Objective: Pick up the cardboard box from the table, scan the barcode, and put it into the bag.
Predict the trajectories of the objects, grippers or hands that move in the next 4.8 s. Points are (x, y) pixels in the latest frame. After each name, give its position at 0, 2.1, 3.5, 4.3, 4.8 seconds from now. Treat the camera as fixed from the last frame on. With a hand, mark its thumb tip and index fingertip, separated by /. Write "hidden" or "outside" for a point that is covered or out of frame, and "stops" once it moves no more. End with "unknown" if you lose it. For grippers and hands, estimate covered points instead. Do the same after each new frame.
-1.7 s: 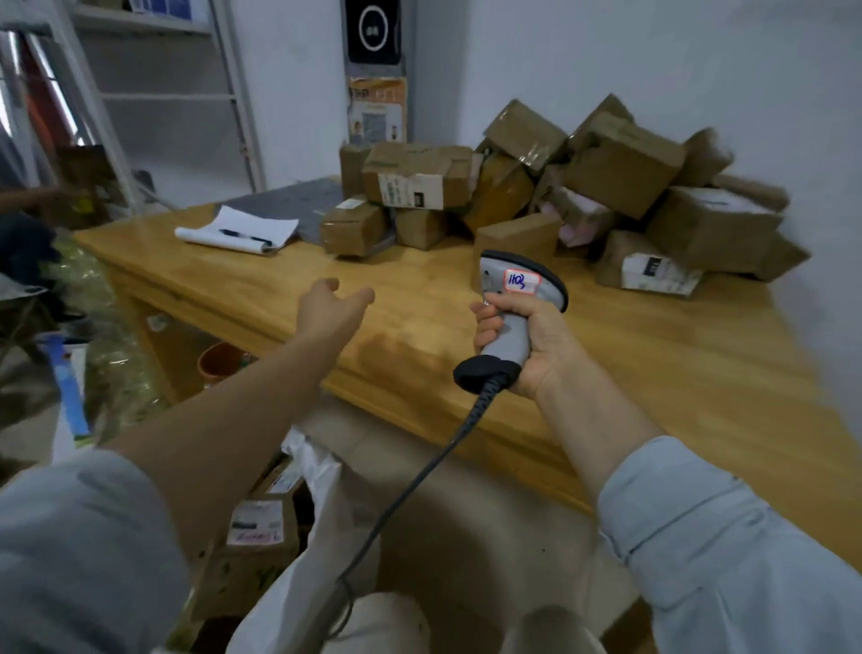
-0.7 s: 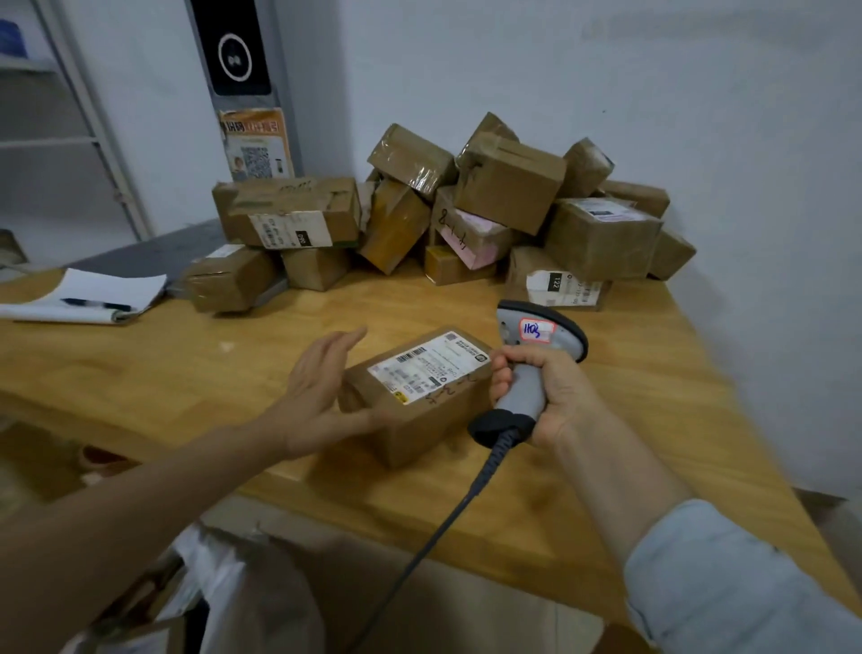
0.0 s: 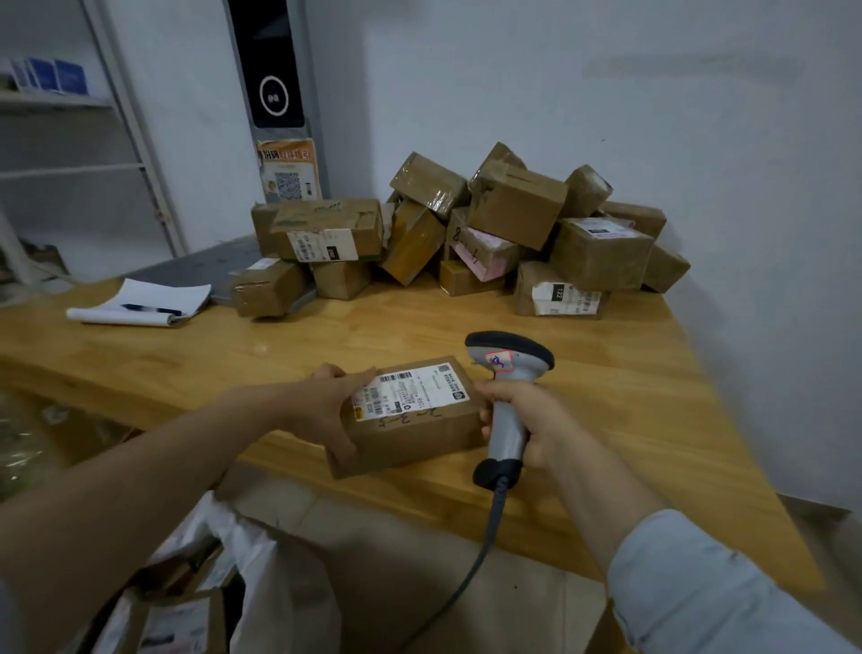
handheld barcode scanner: (506, 398) (165, 422) (298, 381) (370, 295) (369, 326)
cardboard box with white and yellow label: (408, 413) outside hidden hidden hidden
left hand: (349, 452)/(368, 358) outside/(101, 281) (204, 375)/(164, 359) (282, 293)/(219, 284) (264, 351)/(219, 288)
right hand: (464, 391)/(472, 394) (148, 479)/(170, 440) (264, 347)/(258, 375) (346, 279)/(339, 293) (342, 314)/(340, 327)

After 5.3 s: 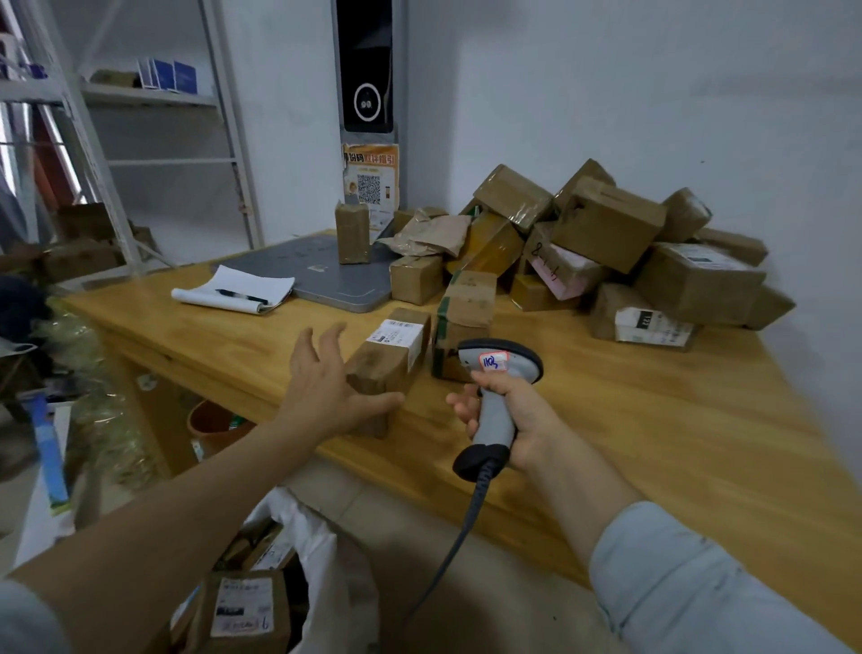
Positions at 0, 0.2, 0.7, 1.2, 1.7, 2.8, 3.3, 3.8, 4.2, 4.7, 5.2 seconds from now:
handheld barcode scanner: (494, 398) (490, 404) (441, 387) (431, 371) (421, 370) (284, 512) (314, 503) (466, 423) (580, 386) (626, 405) (642, 415)
narrow cardboard box with small label: (388, 361) (388, 357) (344, 338) (332, 333) (327, 328) (124, 593) (226, 540) hidden hidden hidden hidden
P&G cardboard box with green tape: (465, 318) (465, 318) (465, 318) (465, 318) (465, 318) (465, 318) (465, 318) (465, 318) (475, 312) (531, 383) (524, 361)
left hand: (400, 395)/(341, 322) (386, 391)/(340, 342) (305, 416)/(292, 359) (296, 413)/(276, 348) (282, 415)/(264, 351) (112, 585)/(89, 613) (186, 556)/(164, 513) (401, 384)/(356, 346) (503, 336)/(431, 291) (535, 395)/(467, 331) (490, 337)/(474, 374)
right hand: (461, 376)/(460, 391) (453, 380)/(454, 393) (405, 370)/(410, 380) (388, 348)/(397, 358) (377, 347)/(386, 358) (238, 508)/(239, 524) (279, 491)/(277, 506) (431, 405)/(429, 410) (544, 372)/(540, 372) (589, 393)/(590, 390) (603, 404)/(604, 401)

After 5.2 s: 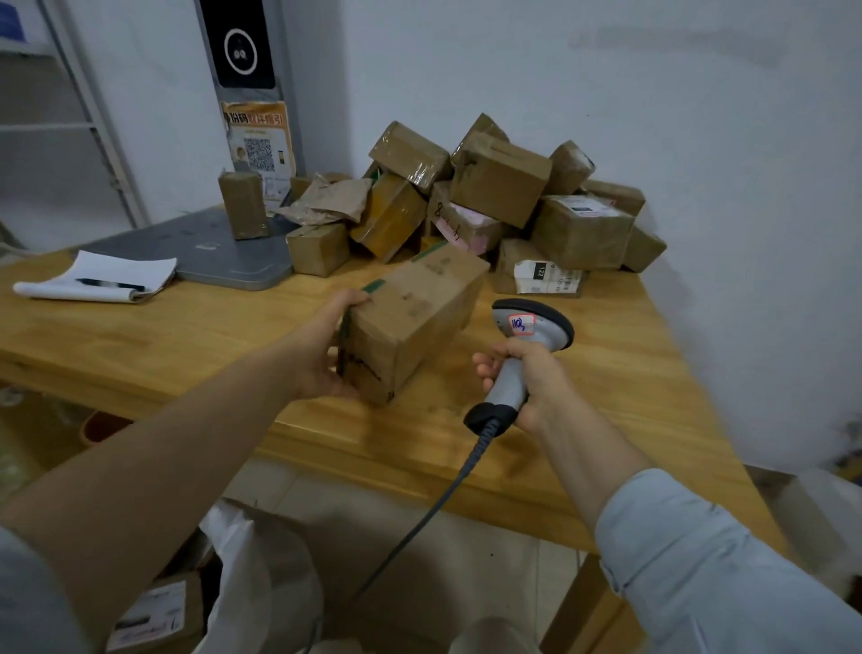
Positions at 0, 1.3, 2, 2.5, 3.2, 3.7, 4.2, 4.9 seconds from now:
handheld barcode scanner: (519, 359) (453, 388) (114, 467) (106, 502) (96, 548) (145, 571) (174, 564) (482, 320)
P&G cardboard box with green tape: (411, 321) (308, 320) (80, 426) outside outside outside outside hidden
left hand: (371, 299)/(365, 339) (297, 304)/(270, 329) unknown
right hand: (484, 353)/(485, 350) (408, 386)/(412, 386) (124, 536)/(122, 494) unknown

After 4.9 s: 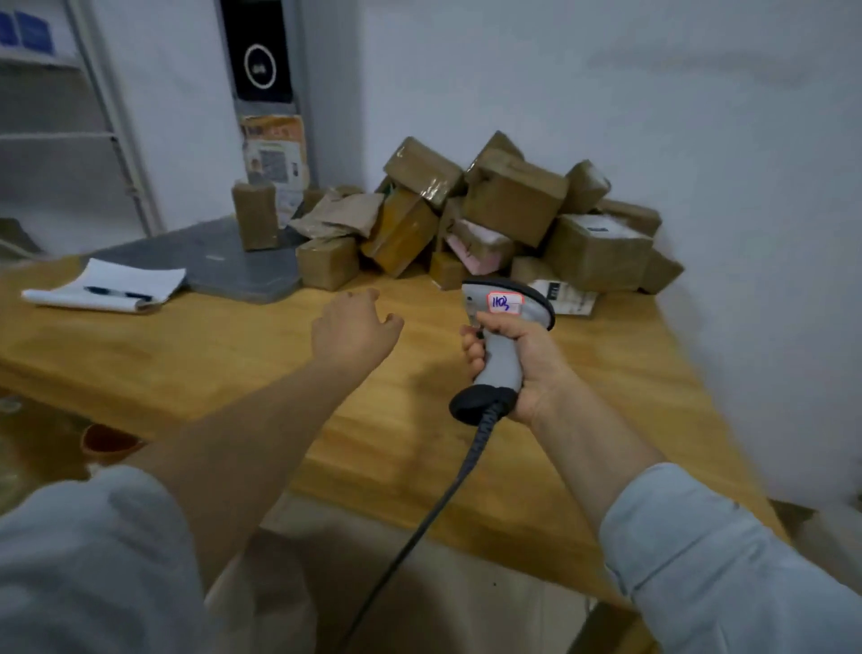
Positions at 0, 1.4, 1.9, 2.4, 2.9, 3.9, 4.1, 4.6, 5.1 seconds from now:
handheld barcode scanner: (500, 344) (558, 260) (551, 389) (521, 377) (493, 382) (264, 379) (249, 383) (200, 423) (191, 508)
cardboard box labeled 032: (513, 197) (474, 239) (427, 377) (421, 381) (387, 377) (120, 298) (103, 304) outside (32, 580)
left hand: (402, 306)/(379, 284) (426, 200)/(431, 226) (365, 350)/(348, 350) (399, 359)/(372, 321) (350, 422)/(353, 383) (153, 384)/(87, 344) (141, 387)/(74, 348) (30, 428)/outside (58, 573)/(27, 561)
right hand: (475, 311)/(471, 323) (530, 257)/(520, 248) (506, 379)/(501, 367) (477, 358)/(474, 354) (452, 367)/(451, 352) (200, 386)/(216, 397) (181, 387)/(201, 399) (127, 436)/(151, 440) (138, 518)/(153, 522)

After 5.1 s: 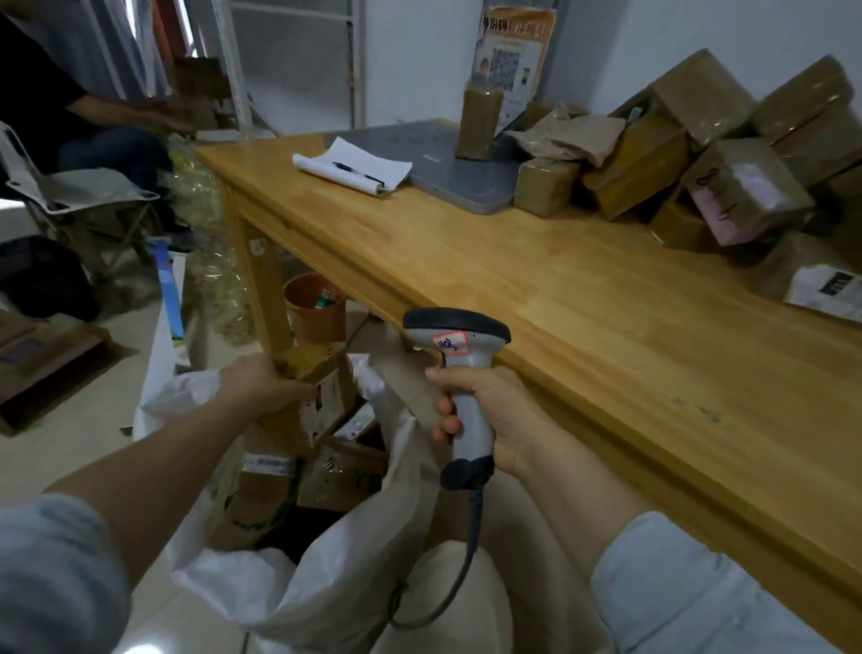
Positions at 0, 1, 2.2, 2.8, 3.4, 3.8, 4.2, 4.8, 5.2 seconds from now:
handheld barcode scanner: (463, 384) (567, 353) outside outside (706, 245) (589, 230) (511, 253) (319, 332) (285, 363)
cardboard box labeled 032: (317, 391) (339, 399) stops
cardboard box labeled 070: outside outside outside (809, 208) (538, 168) (448, 166) (361, 196) (205, 323) (205, 397)
left hand: (318, 392)/(294, 374) (406, 270)/(401, 269) outside (771, 252)/(708, 241) (498, 215)/(452, 202) (417, 216)/(372, 206) (327, 242)/(334, 251) (159, 356)/(200, 383) (174, 483)/(154, 508)
right hand: (422, 376)/(434, 384) (534, 333)/(543, 340) outside outside (625, 230)/(663, 236) (528, 219)/(554, 223) (451, 243)/(471, 245) (253, 328)/(302, 326) (243, 387)/(277, 367)

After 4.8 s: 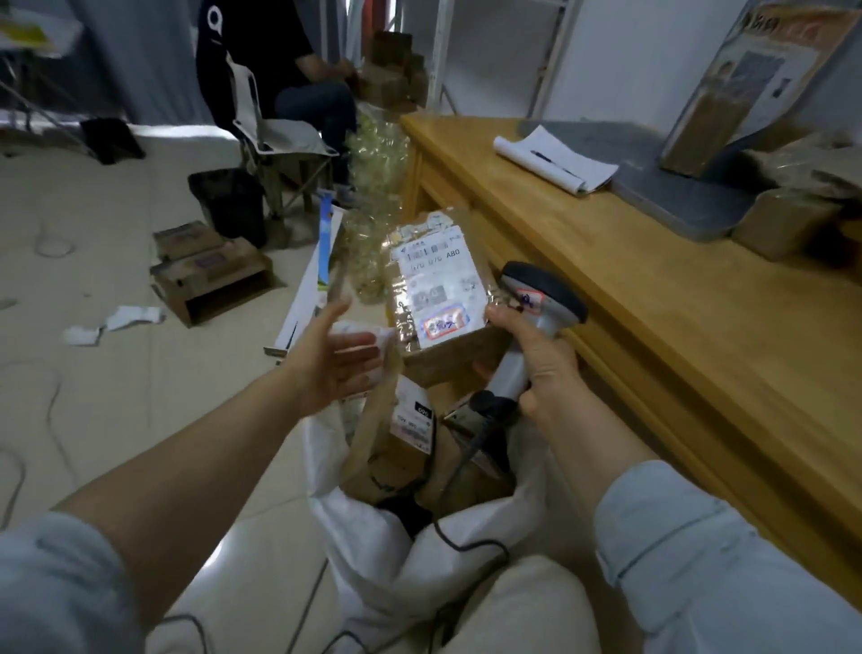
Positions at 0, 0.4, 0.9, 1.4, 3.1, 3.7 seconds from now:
handheld barcode scanner: (528, 330) (467, 348) (338, 355) (401, 385) (510, 356) (532, 334)
cardboard box labeled 070: (442, 294) (402, 362) (340, 413) (338, 427) stops
white woven bag: (418, 492) (410, 485) (386, 463) (391, 473) (380, 472) (381, 459)
left hand: (373, 310)/(389, 344) (325, 422)/(302, 439) (275, 374)/(257, 383) (291, 382)/(270, 390) (272, 321)/(266, 331) (255, 321)/(250, 318)
right hand: (476, 309)/(501, 317) (424, 359)/(457, 349) (339, 395)/(361, 346) (369, 399)/(395, 386) (490, 382)/(504, 382) (511, 362)/(518, 361)

